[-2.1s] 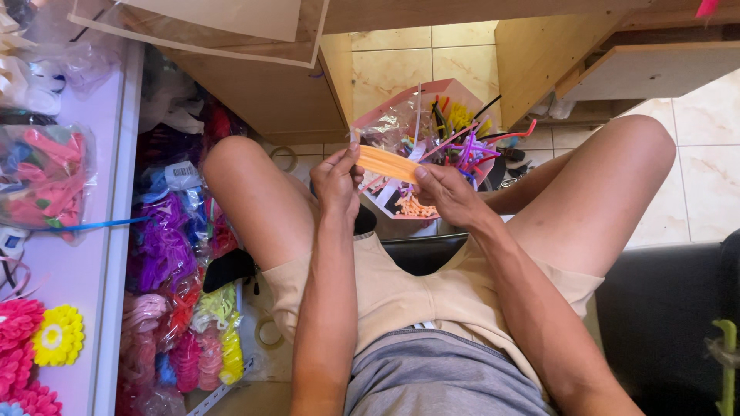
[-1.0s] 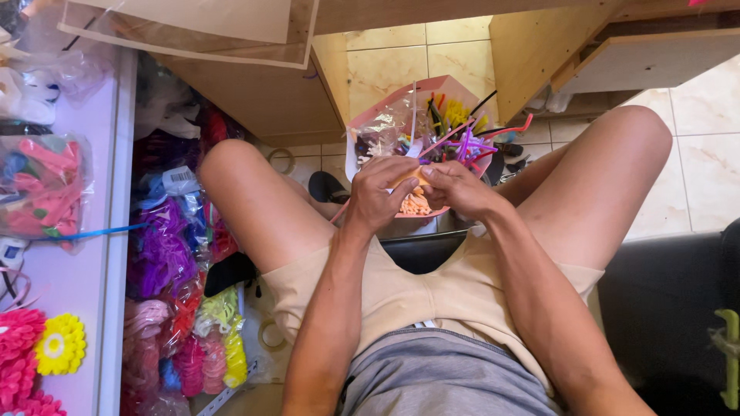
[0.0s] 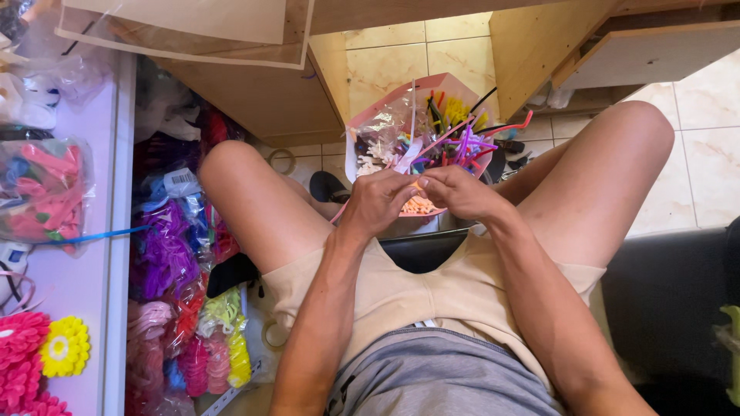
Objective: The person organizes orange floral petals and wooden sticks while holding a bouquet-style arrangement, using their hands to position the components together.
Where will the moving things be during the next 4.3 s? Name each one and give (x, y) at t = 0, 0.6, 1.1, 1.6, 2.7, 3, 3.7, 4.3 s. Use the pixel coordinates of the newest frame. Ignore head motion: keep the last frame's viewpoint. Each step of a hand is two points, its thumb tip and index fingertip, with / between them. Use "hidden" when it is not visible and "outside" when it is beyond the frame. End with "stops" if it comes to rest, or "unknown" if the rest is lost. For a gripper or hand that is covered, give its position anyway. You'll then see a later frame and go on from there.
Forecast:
orange pipe-cleaner petal: (414, 186) (415, 180) (409, 170) (403, 210) (391, 214) (399, 190) (396, 179) (402, 182)
left hand: (416, 188)/(420, 181) (409, 181)/(413, 181) (403, 170)/(406, 175) (416, 200)/(419, 202) (412, 191)/(412, 196) (402, 167)/(402, 168) stops
right hand: (419, 180)/(432, 198) (432, 178)/(428, 172) (418, 177)/(422, 177) (419, 184)/(417, 187) (411, 193)/(414, 188) (413, 162)/(417, 153) (411, 170)/(406, 161) (414, 168)/(408, 152)

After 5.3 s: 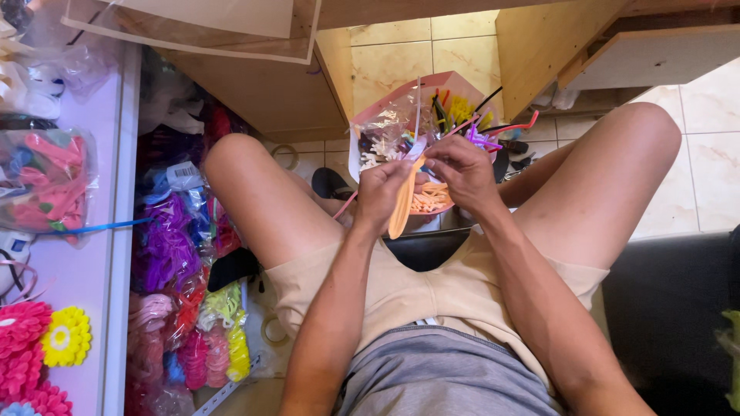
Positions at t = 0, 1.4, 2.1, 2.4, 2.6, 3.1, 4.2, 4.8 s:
orange pipe-cleaner petal: (405, 198) (398, 207) (416, 185) (397, 208) (396, 210) (420, 189) (395, 211) (391, 213)
left hand: (416, 164)/(421, 163) (415, 180)/(420, 192) (419, 179)/(423, 193) (415, 182)/(421, 192) (415, 182)/(421, 192) (427, 189)/(427, 204) (415, 184)/(421, 195) (415, 188)/(419, 198)
right hand: (424, 161)/(424, 155) (421, 180)/(413, 162) (437, 169)/(427, 159) (428, 182)/(427, 165) (428, 185)/(426, 171) (434, 179)/(435, 187) (432, 174)/(429, 167) (421, 188)/(418, 179)

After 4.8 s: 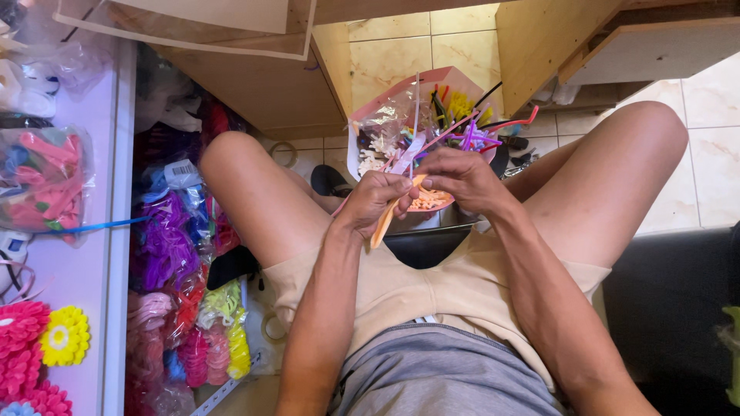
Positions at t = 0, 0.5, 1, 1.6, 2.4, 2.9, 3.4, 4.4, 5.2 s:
orange pipe-cleaner petal: (390, 210) (413, 198) (395, 139) (395, 133) (428, 162) (429, 161) (438, 171) (438, 166) (453, 180)
left hand: (413, 185)/(417, 195) (415, 198)/(416, 210) (381, 159)/(384, 153) (407, 161)/(406, 177) (421, 190)/(419, 198) (427, 191)/(429, 197) (431, 198)/(432, 208) (426, 193)/(430, 198) (436, 208)/(440, 213)
right hand: (420, 185)/(416, 176) (425, 199)/(426, 195) (429, 156)/(434, 150) (415, 165)/(413, 161) (419, 156)/(422, 160) (405, 170)/(403, 177) (426, 140)/(426, 162) (430, 134)/(431, 162) (506, 113)/(505, 140)

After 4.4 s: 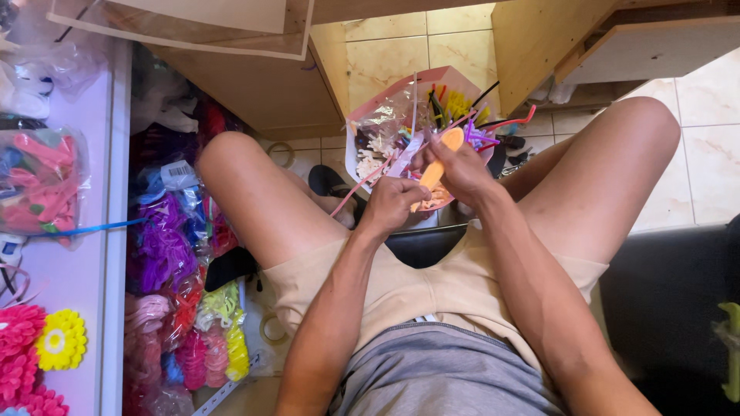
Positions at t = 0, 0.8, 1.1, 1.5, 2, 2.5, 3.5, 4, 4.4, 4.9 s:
orange pipe-cleaner petal: (437, 165) (453, 179) (434, 158) (431, 159) (428, 167) (417, 205) (418, 209) (420, 192) (425, 192) (426, 204)
left hand: (426, 192)/(430, 197) (435, 207)/(439, 212) (425, 188)/(427, 193) (427, 184)/(430, 190) (417, 198)/(415, 206) (421, 188)/(431, 193) (434, 192)/(432, 206) (425, 191)/(430, 192) (427, 201)/(432, 198) (431, 199)/(436, 202)
right hand: (429, 133)/(430, 161) (504, 112)/(504, 138) (503, 110)/(468, 124) (409, 153)/(407, 170) (466, 112)/(455, 114) (426, 183)/(417, 172) (435, 197)/(427, 189) (425, 163)/(426, 165) (432, 162)/(427, 155) (440, 194)/(432, 187)

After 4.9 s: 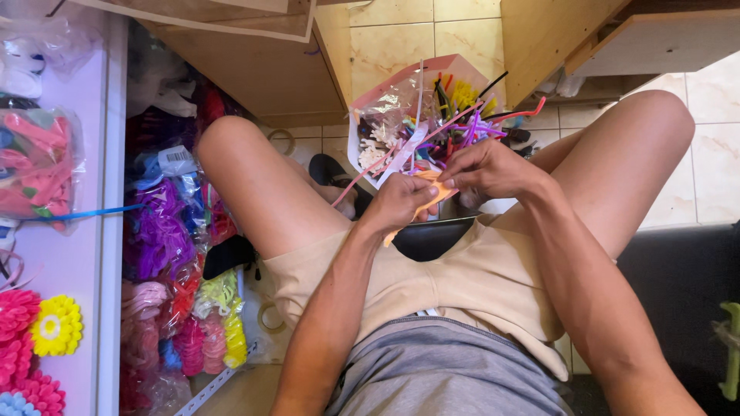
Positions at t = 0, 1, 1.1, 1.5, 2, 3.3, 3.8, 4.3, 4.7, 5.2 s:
orange pipe-cleaner petal: (430, 196) (421, 197) (421, 193) (440, 171) (431, 153) (431, 152) (428, 154) (433, 161) (428, 154) (433, 190)
left hand: (435, 191)/(441, 194) (430, 178)/(436, 178) (432, 181)/(435, 178) (432, 194)/(430, 206) (423, 180)/(425, 190) (423, 178)/(421, 188) (422, 179)/(421, 187) (427, 183)/(425, 195) (427, 180)/(428, 190) (406, 165)/(409, 160)
right hand: (445, 186)/(438, 179) (429, 168)/(428, 173) (426, 165)/(429, 171) (453, 138)/(462, 150) (412, 160)/(421, 173) (410, 159)/(418, 166) (424, 149)/(429, 169) (446, 119)/(449, 143) (443, 127)/(434, 123) (415, 178)/(417, 163)

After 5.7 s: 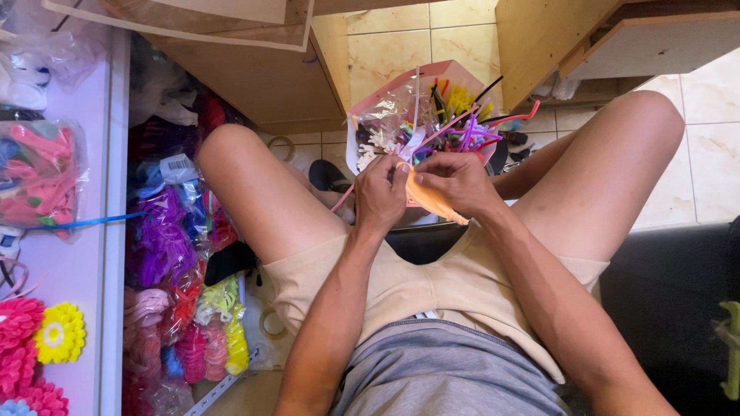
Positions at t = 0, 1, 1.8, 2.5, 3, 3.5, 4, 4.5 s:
orange pipe-cleaner petal: (428, 196) (420, 186) (411, 175) (403, 165) (403, 154) (415, 166) (422, 188) (411, 169)
left hand: (404, 165)/(406, 166) (406, 165)/(406, 171) (406, 163)/(403, 171) (414, 167)/(411, 171) (408, 153)/(411, 150) (418, 166)/(411, 154) (405, 163)/(407, 164) (394, 152)/(398, 153)
right hand: (416, 177)/(416, 167) (420, 180)/(417, 171) (421, 179)/(419, 165) (422, 178)/(421, 164) (420, 169)/(420, 157) (423, 157)/(424, 140) (416, 174)/(415, 164) (415, 176)/(416, 157)

